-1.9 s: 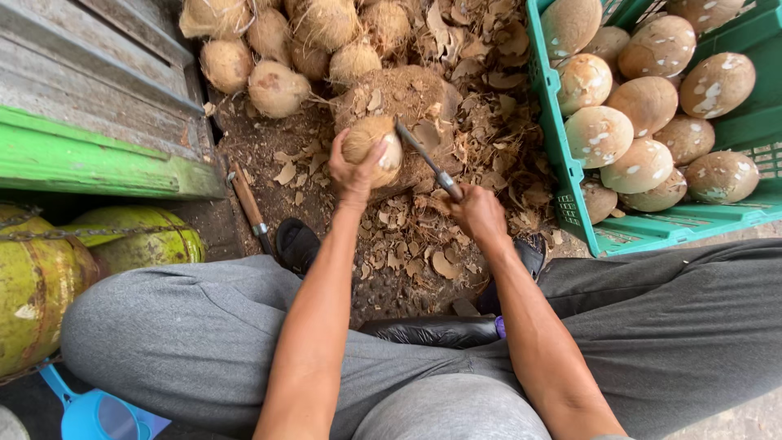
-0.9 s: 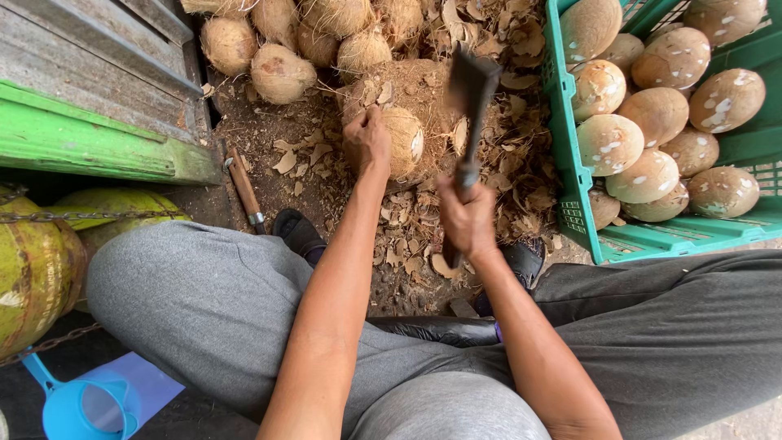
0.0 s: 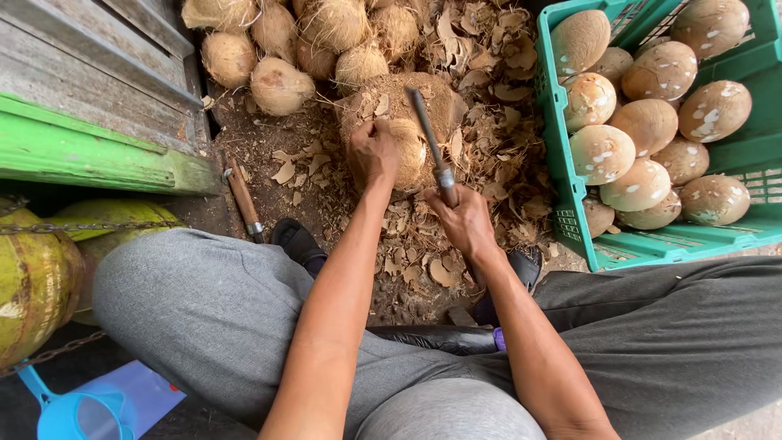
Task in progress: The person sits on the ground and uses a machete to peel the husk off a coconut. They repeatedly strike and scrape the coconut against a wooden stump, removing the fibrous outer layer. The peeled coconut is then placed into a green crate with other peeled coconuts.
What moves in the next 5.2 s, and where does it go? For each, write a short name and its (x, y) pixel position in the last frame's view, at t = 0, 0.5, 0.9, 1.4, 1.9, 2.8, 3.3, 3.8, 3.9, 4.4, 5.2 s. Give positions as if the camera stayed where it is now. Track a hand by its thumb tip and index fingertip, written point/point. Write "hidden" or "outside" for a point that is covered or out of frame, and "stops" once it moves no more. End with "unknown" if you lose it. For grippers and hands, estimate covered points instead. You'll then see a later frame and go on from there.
partly shelled coconut: (397, 152) (392, 157) (392, 159) (389, 159) (392, 157) (393, 163) (392, 165) (394, 156) (393, 166) stops
wooden-handled machete: (445, 177) (456, 167) (448, 187) (444, 185) (457, 175) (461, 190) (454, 181) (451, 178) (440, 193) (440, 198) (467, 184)
left hand: (375, 115)/(386, 130) (372, 128)/(378, 150) (366, 133)/(373, 146) (377, 127)/(381, 145) (376, 139)/(380, 157) (376, 132)/(382, 150) (385, 129)/(383, 146) (384, 134)/(380, 150) (389, 128)/(382, 146) (396, 140)/(377, 128) (379, 136)/(379, 150)
right hand: (425, 194)/(440, 215) (437, 184)/(451, 212) (431, 206)/(446, 222) (427, 203)/(443, 222) (434, 200)/(445, 222) (434, 196)/(433, 211) (442, 200)/(443, 208) (431, 191)/(444, 217) (430, 201)/(433, 219) (421, 219)/(432, 235) (437, 192)/(446, 218)

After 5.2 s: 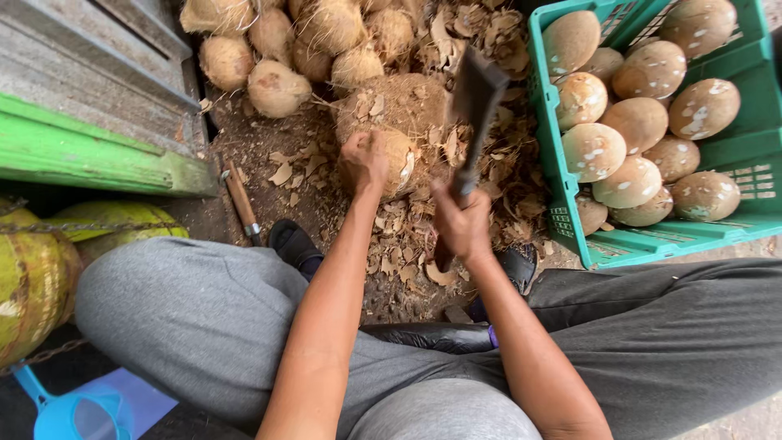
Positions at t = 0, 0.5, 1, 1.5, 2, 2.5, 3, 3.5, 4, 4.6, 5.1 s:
wooden-handled machete: (464, 180) (437, 187) (454, 169) (427, 191) (438, 185) (462, 165) (460, 172) (431, 181) (450, 167) (469, 174) (441, 181)
left hand: (375, 131)/(376, 146) (376, 132)/(375, 145) (372, 133)/(373, 146) (378, 135)/(375, 146) (395, 144)/(374, 129) (373, 119)/(369, 131) (376, 120)/(367, 134) (370, 126)/(367, 137) (394, 148)/(373, 118) (379, 123)/(374, 128) (383, 122)/(379, 134)
right hand: (434, 188)/(443, 214) (421, 208)/(427, 220) (435, 184)/(445, 208) (419, 207)/(430, 221) (426, 200)/(440, 214) (440, 180)/(448, 202) (433, 173)/(441, 202) (415, 201)/(422, 215) (432, 187)/(444, 207) (441, 174)/(452, 207) (421, 206)/(432, 218)

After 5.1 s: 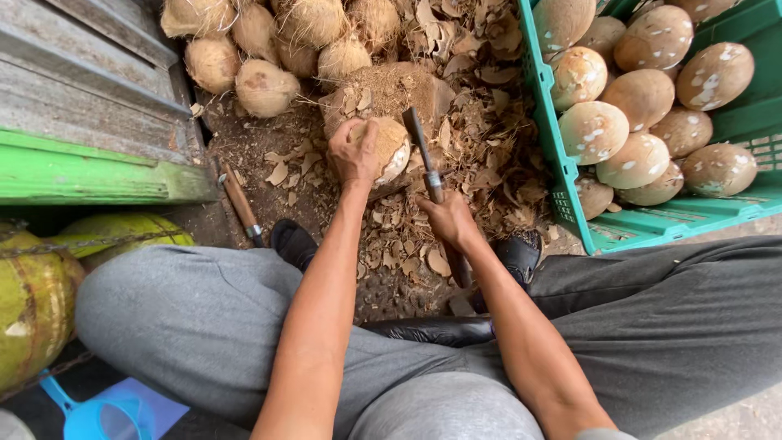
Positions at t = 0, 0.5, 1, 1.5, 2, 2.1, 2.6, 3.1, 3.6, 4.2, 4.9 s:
partly shelled coconut: (380, 150) (365, 161) (368, 163) (376, 154) (362, 165) (357, 164) (370, 166) stops
wooden-handled machete: (433, 181) (416, 189) (420, 186) (435, 173) (431, 185) (416, 198) (437, 175) (442, 193) (414, 191) (426, 175) (437, 172)
left hand: (371, 127)/(368, 138) (347, 135)/(345, 144) (362, 131)/(361, 142) (365, 132)/(362, 146) (342, 138)/(341, 150) (334, 138)/(342, 154) (349, 132)/(357, 150) (352, 134)/(356, 139) (349, 122)/(356, 131) (355, 131)/(361, 149) (352, 138)/(357, 139)
right hand: (415, 206)/(426, 218) (400, 211)/(411, 224) (404, 202)/(423, 219) (416, 190)/(429, 212) (416, 205)/(430, 220) (406, 220)/(424, 231) (416, 195)/(433, 221) (413, 195)/(425, 219) (398, 210)/(413, 224) (407, 198)/(416, 213) (424, 196)/(433, 212)

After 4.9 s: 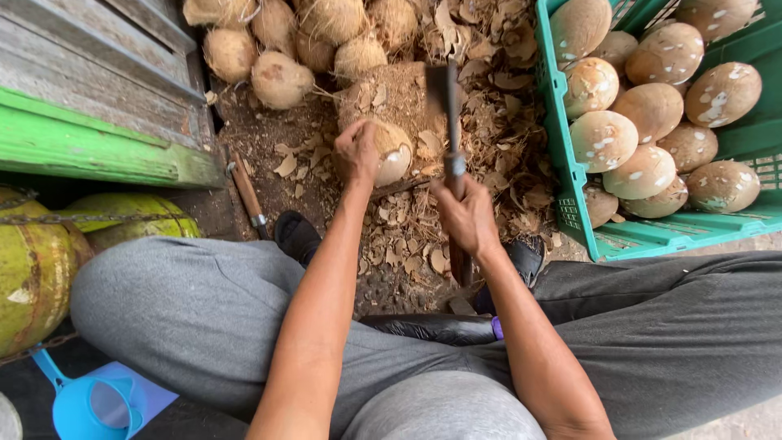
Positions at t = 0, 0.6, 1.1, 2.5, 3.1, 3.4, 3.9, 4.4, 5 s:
wooden-handled machete: (455, 165) (444, 187) (433, 186) (459, 160) (436, 185) (440, 170) (442, 177) (444, 176) (447, 169)
right hand: (439, 189)/(447, 206) (421, 191)/(429, 212) (417, 186)/(427, 208) (436, 181)/(447, 203) (422, 206)/(434, 218) (427, 187)/(443, 206) (428, 198)/(439, 211) (424, 188)/(433, 210) (427, 188)/(437, 207)

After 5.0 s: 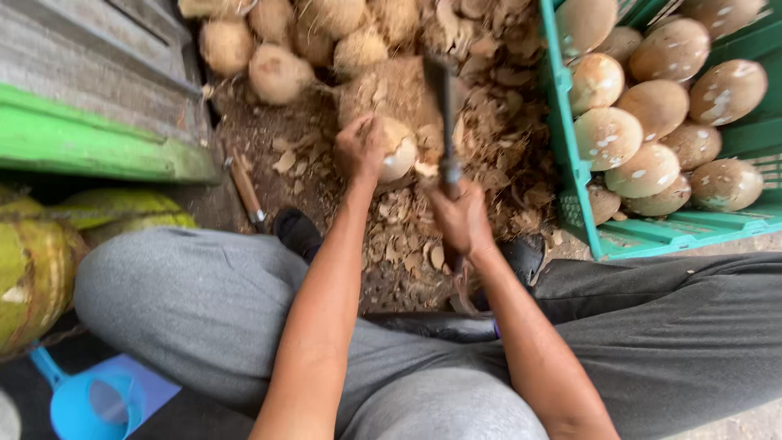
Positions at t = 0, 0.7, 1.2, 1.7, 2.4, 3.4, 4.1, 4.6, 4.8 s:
partly shelled coconut: (386, 149) (389, 149) (375, 156) (386, 155) (387, 153) (375, 158) (371, 156) (378, 156) (386, 152)
wooden-handled machete: (450, 169) (439, 175) (440, 184) (455, 169) (463, 160) (431, 180) (430, 178) (448, 167) (448, 170)
left hand: (377, 119)/(377, 121) (381, 119)/(374, 118) (366, 129)/(354, 131) (383, 130)/(365, 126) (381, 126)/(361, 122) (353, 136)/(349, 133) (355, 134)/(349, 135) (359, 135)/(346, 145) (372, 129)/(366, 129)
right hand: (430, 188)/(440, 207) (424, 195)/(434, 209) (427, 200)/(435, 205) (436, 178)/(447, 202) (444, 182)/(457, 201) (422, 206)/(430, 221) (417, 197)/(426, 179) (445, 187)/(454, 192) (441, 185)/(450, 192)

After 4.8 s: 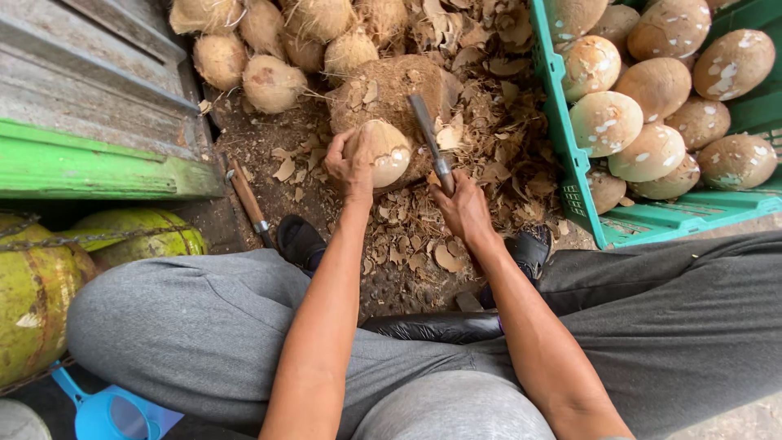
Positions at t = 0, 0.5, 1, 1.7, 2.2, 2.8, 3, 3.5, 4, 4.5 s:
partly shelled coconut: (379, 153) (387, 137) (387, 139) stops
wooden-handled machete: (441, 167) (436, 175) (436, 171) (444, 168) (448, 166) (464, 161) (435, 173) (451, 156) (444, 185) (435, 178)
left hand: (362, 131)/(358, 132) (365, 102)/(369, 130) (365, 102)/(372, 127) (368, 103)/(375, 126) (372, 103)/(376, 131) (371, 109)/(376, 129) (370, 103)/(375, 126) (370, 111)/(373, 137) (372, 107)/(377, 132) (376, 110)/(373, 130)
right hand: (435, 183)/(445, 189) (422, 191)/(437, 207) (419, 184)/(433, 204) (428, 177)/(442, 201) (428, 180)/(444, 203) (437, 172)/(446, 199) (420, 183)/(440, 206) (430, 180)/(439, 202) (426, 177)/(433, 194) (411, 199)/(423, 215)

